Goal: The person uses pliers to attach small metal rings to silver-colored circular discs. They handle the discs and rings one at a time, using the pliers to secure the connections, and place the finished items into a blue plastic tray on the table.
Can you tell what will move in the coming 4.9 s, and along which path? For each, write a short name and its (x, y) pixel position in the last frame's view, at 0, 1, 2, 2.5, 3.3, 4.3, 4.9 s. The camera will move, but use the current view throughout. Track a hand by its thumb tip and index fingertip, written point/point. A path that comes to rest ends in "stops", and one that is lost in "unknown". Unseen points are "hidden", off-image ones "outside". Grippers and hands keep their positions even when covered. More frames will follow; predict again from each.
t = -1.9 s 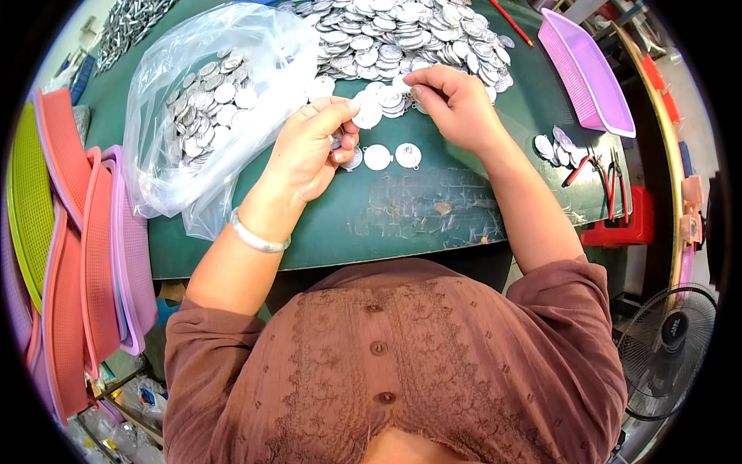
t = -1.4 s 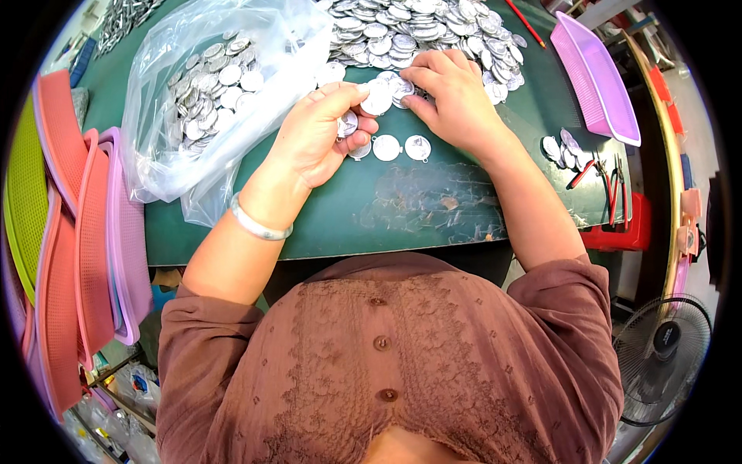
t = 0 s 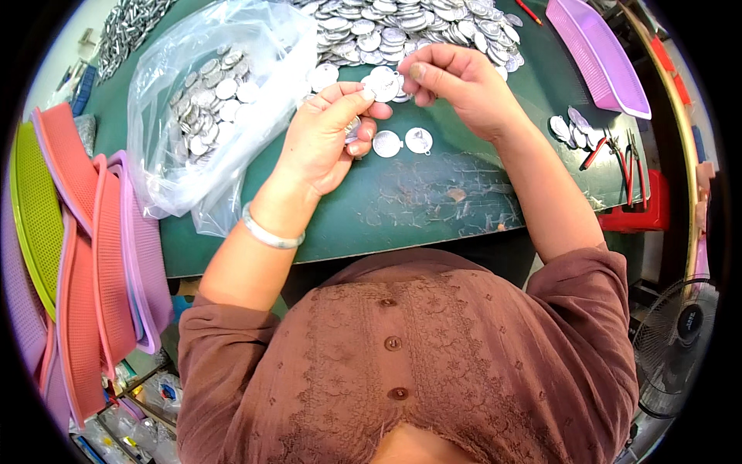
silver disc: (419, 140) (419, 140) (407, 104) (391, 101) hidden hidden hidden
silver disc: (386, 144) (386, 144) (386, 144) (386, 144) (387, 142) (412, 128) (403, 125)
small bunch of silver discs: (351, 129) (355, 135) (358, 139) (342, 117) hidden (361, 133) (351, 122)
left hand: (365, 90)/(372, 94) (376, 96)/(385, 91) (378, 108)/(385, 106) (381, 108)/(380, 108) (380, 150)/(378, 126) (400, 136)/(403, 126) (391, 118)/(391, 122)
right hand: (411, 74)/(398, 70) (404, 99)/(405, 95) (414, 104)/(420, 100) (407, 103)/(407, 98) (574, 128)/(579, 124) (427, 133)/(424, 126) (443, 119)/(439, 101)

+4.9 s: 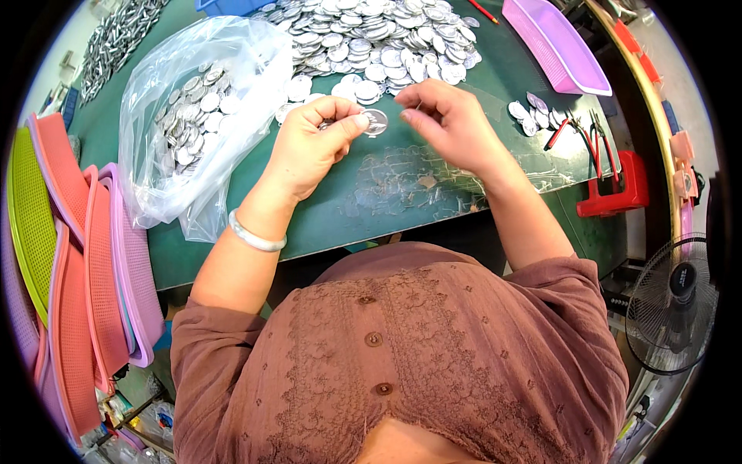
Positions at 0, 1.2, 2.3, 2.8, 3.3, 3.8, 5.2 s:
silver disc: (373, 122) (369, 107) (376, 116) (369, 115) (375, 116) (386, 106) (432, 143)
small bunch of silver discs: (327, 124) (347, 147) (344, 128) (336, 120) (336, 125) (332, 127) hidden
left hand: (363, 118)/(362, 122) (361, 117)/(370, 107) (365, 124)/(369, 110) (358, 122)/(358, 109) (373, 128)/(365, 93) (366, 122)/(368, 107) (423, 145)/(424, 138)
right hand: (409, 116)/(405, 101) (381, 121)/(383, 113) (396, 114)/(394, 116) (389, 122)/(386, 117) (394, 120)/(392, 116) (406, 108)/(400, 106) (458, 149)/(452, 154)

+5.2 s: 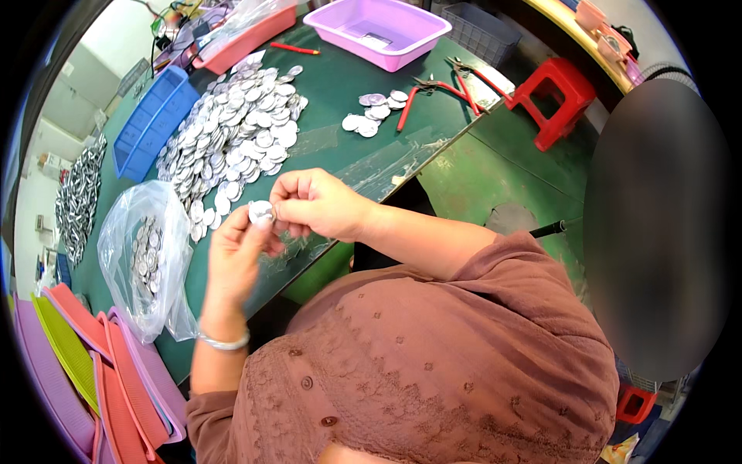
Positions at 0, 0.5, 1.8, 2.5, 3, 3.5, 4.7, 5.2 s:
red-handled needle-nose pliers: (427, 93) (427, 93) (420, 95) (446, 89) (380, 142) (267, 279) (267, 282) (260, 288)
silver disc: (261, 213) (256, 222) (247, 259) (213, 269) (223, 278) (221, 293) (233, 281) (230, 284)
left hand: (257, 219)/(263, 210) (259, 221)/(266, 223) (251, 259)/(256, 258) (208, 265)/(224, 269) (219, 274)/(234, 268) (220, 287)/(236, 290) (234, 285)/(228, 273) (232, 289)/(224, 278)
right hand: (276, 208)/(278, 212) (452, 90)/(467, 70) (405, 117)/(436, 72) (470, 103)/(456, 75) (393, 160)/(373, 143) (293, 294)/(279, 283) (289, 295)/(287, 292) (284, 304)/(282, 297)

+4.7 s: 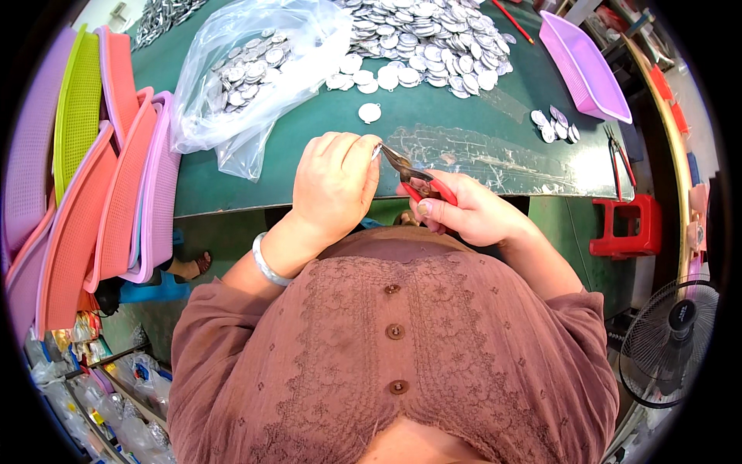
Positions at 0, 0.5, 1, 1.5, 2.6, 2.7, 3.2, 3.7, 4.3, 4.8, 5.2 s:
red-handled needle-nose pliers: (416, 180) (399, 179) (394, 176) (387, 179) (384, 200) (385, 200) (467, 181) (613, 157) (638, 215) (504, 166) (407, 116)
red-handled spring pliers: (614, 150) (614, 150) (614, 150) (614, 150) (614, 150) (614, 150) (614, 150) (625, 163) (605, 173) (415, 126) (324, 112)
silver disc: (377, 151) (363, 151) (354, 146) (349, 151) (348, 175) (350, 175) (436, 137) hidden hidden hidden hidden
left hand: (373, 156)/(379, 140) (359, 157)/(363, 141) (351, 152)/(351, 140) (349, 159)/(346, 155) (349, 175)/(356, 168) (352, 175)/(356, 173) (403, 168)/(404, 138) (448, 182)/(456, 155) (510, 197)/(511, 162) (439, 119)/(432, 100) (354, 114)/(340, 115)
right hand: (421, 207)/(411, 203) (405, 211)/(398, 203) (397, 207)/(388, 197) (391, 205)/(389, 196) (392, 231)/(387, 225) (393, 231)/(388, 225) (469, 206)/(467, 184) (613, 180)/(625, 173) (613, 226)/(622, 209) (472, 210)/(479, 170) (388, 167)/(388, 130)

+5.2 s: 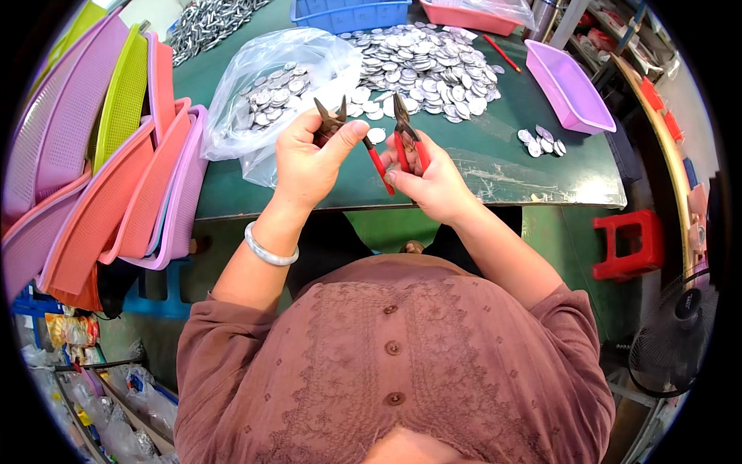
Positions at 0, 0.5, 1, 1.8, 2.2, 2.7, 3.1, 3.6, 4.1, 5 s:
red-handled needle-nose pliers: (406, 133) (410, 127) (389, 133) (414, 138) (408, 141) (406, 143) (407, 145) (410, 148) (410, 142) (410, 124)
red-handled spring pliers: (339, 130) (356, 119) (355, 125) (359, 141) (359, 137) (356, 138) (357, 137) (355, 138) (355, 132) (362, 114)
silver disc: hidden hidden hidden (392, 104) (387, 106) (384, 109) (384, 112) (385, 118) (384, 115) (391, 104)
left hand: (362, 126)/(352, 129) (379, 151)/(343, 119) (383, 160)/(363, 130) (353, 182)/(340, 139) (348, 179)/(333, 134) (341, 178)/(329, 132) (337, 177)/(329, 136) (327, 173)/(324, 140) (327, 162)/(322, 138) (331, 131)/(329, 118)
right hand: (390, 175)/(390, 146) (388, 166)/(392, 139) (375, 177)/(374, 144) (404, 170)/(404, 153) (401, 170)/(402, 158) (401, 172)/(401, 157) (401, 174)/(402, 159) (403, 179)/(407, 162) (405, 168)/(413, 152) (413, 148)/(422, 139)

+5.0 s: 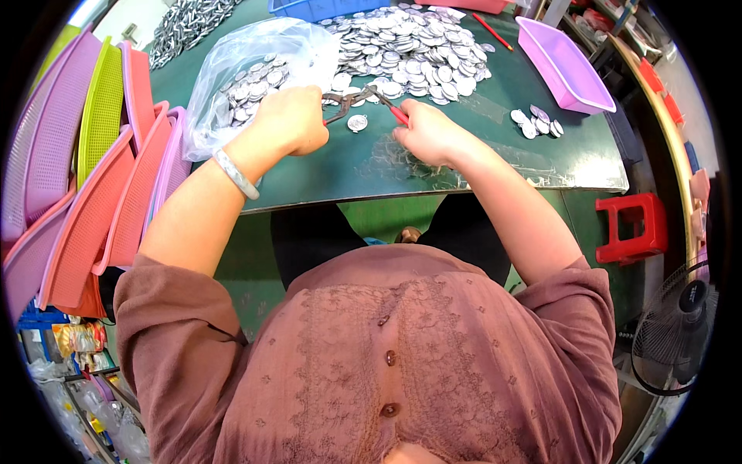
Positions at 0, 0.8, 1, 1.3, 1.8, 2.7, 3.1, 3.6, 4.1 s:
red-handled needle-nose pliers: (393, 109) (396, 109) (409, 98) (428, 107) (422, 125) (428, 159) (452, 201) (452, 218) (451, 221)
red-handled spring pliers: (341, 102) (345, 102) (343, 101) (369, 135) stops
silver disc: (371, 89) (373, 91) (384, 80) (399, 88) (390, 102) (397, 133) (426, 174) (425, 191) (427, 189)
left hand: (309, 122)/(307, 108) (313, 120)/(310, 109) (316, 128)/(308, 111) (355, 161)/(344, 123) (391, 111)/(383, 104) (398, 143)/(391, 145) (422, 180)/(418, 179) (422, 195)/(414, 198) (421, 195)/(410, 199)
right hand: (397, 134)/(407, 124) (407, 129)/(411, 119) (415, 121)/(421, 111) (427, 137)/(428, 131) (424, 161)/(425, 159) (434, 186)/(438, 176) (448, 229)/(451, 231) (448, 246)/(453, 248) (451, 242)/(453, 235)

